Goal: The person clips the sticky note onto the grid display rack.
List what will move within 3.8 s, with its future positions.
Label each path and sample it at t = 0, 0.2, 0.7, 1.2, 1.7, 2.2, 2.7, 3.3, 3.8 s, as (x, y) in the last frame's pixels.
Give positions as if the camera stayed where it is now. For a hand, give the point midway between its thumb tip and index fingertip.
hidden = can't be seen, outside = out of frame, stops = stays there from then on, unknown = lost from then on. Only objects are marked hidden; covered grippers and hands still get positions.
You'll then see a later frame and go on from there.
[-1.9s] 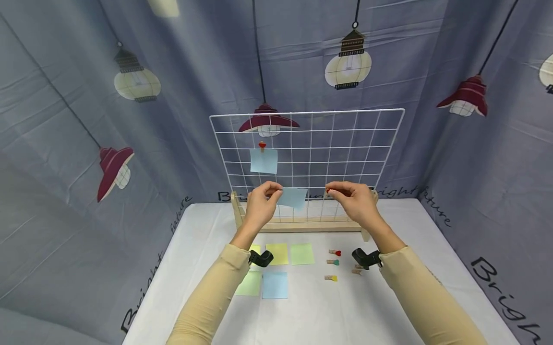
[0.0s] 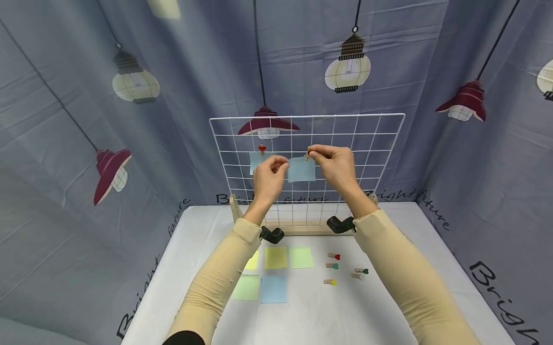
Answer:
left hand: (295, 162) (295, 160) (295, 158) (294, 157) (293, 157) (292, 160) (289, 168) (281, 179) (278, 187)
right hand: (315, 151) (314, 147) (309, 146) (305, 146) (307, 144) (318, 147) (328, 156) (330, 169) (331, 177)

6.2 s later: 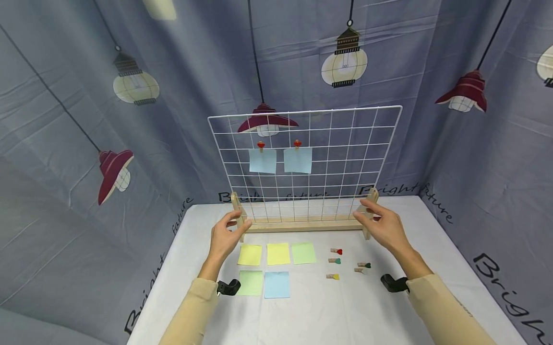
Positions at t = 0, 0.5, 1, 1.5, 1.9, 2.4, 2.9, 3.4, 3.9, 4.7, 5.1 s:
yellow sticky note: (250, 255) (250, 255) (250, 255) (250, 255) (250, 255) (254, 253) (253, 252) (252, 248) (254, 240) (262, 226) (268, 222)
left hand: (252, 217) (251, 228) (252, 235) (253, 241) (252, 243) (251, 247) (250, 246) (247, 241) (249, 233) (255, 218) (258, 214)
right hand: (366, 206) (369, 208) (372, 210) (371, 216) (371, 218) (372, 219) (372, 220) (371, 219) (371, 221) (372, 234) (374, 241)

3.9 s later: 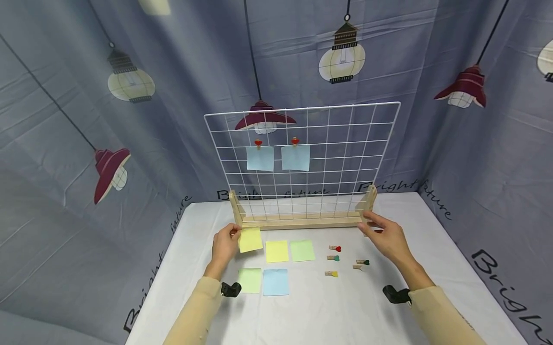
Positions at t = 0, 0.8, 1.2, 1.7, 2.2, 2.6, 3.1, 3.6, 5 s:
yellow sticky note: (250, 240) (257, 225) (261, 221) (263, 218) (265, 217) (266, 218) (266, 219) (265, 219) (277, 216)
wooden clip with dark green heart: (363, 262) (363, 262) (363, 262) (363, 262) (363, 262) (362, 261) (364, 258) (366, 246) (357, 212)
left hand: (247, 231) (253, 216) (256, 212) (258, 208) (261, 207) (261, 208) (262, 209) (260, 209) (274, 202)
right hand: (370, 218) (371, 231) (372, 238) (372, 248) (375, 259) (374, 262) (377, 259) (376, 248) (366, 210)

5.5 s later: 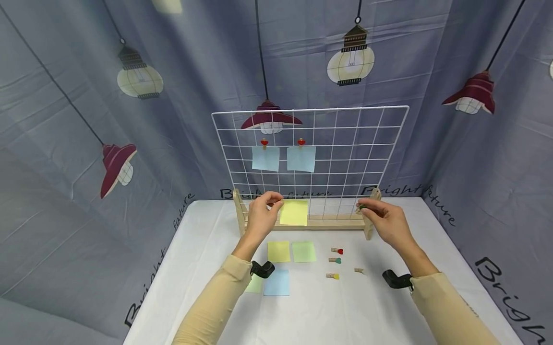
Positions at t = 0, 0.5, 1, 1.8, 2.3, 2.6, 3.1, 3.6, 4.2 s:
yellow sticky note: (294, 213) (304, 208) (320, 196) (332, 182) (336, 169) (337, 163) (340, 159) stops
wooden clip with dark green heart: (359, 207) (355, 200) (353, 188) (350, 167) (353, 156) (353, 149) (348, 143) (343, 144) (341, 143)
left hand: (290, 200) (302, 196) (317, 185) (328, 169) (330, 156) (330, 152) stops
right hand: (368, 205) (363, 198) (360, 185) (360, 163) (362, 152) (362, 146) (357, 140) (352, 140) (351, 137)

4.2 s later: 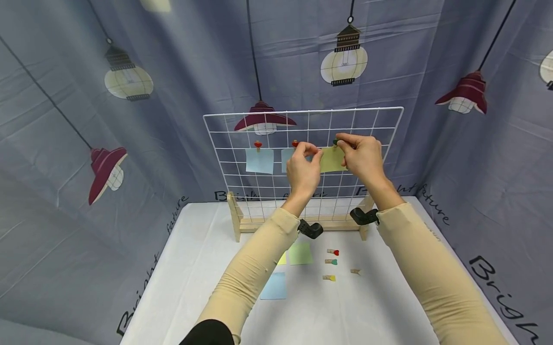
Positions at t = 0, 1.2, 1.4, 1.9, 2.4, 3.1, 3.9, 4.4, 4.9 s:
left hand: (327, 150) (328, 160) (327, 163) (317, 169) (307, 180) (286, 194) (258, 215) (252, 232) (248, 258)
right hand: (345, 138) (349, 149) (346, 155) (343, 166) (347, 177) (350, 191) (360, 208) (359, 221) (361, 224)

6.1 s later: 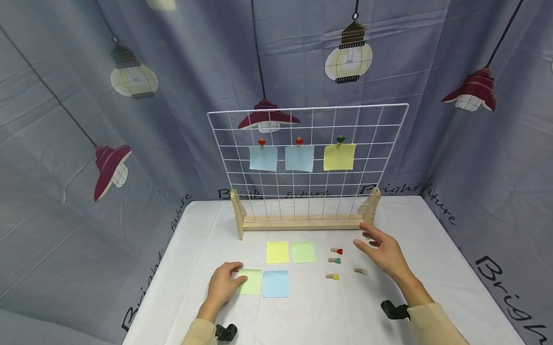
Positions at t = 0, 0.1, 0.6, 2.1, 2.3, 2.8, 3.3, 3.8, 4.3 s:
light green sticky note: (251, 282) (251, 282) (251, 283) (249, 259) (253, 252) (265, 242) (270, 232) (274, 227) (273, 227)
left hand: (252, 272) (252, 273) (249, 274) (248, 247) (252, 241) (264, 231) (268, 220) stops
right hand: (364, 231) (364, 232) (364, 234) (367, 244) (367, 247) (369, 256) (372, 264) (373, 270) (373, 271)

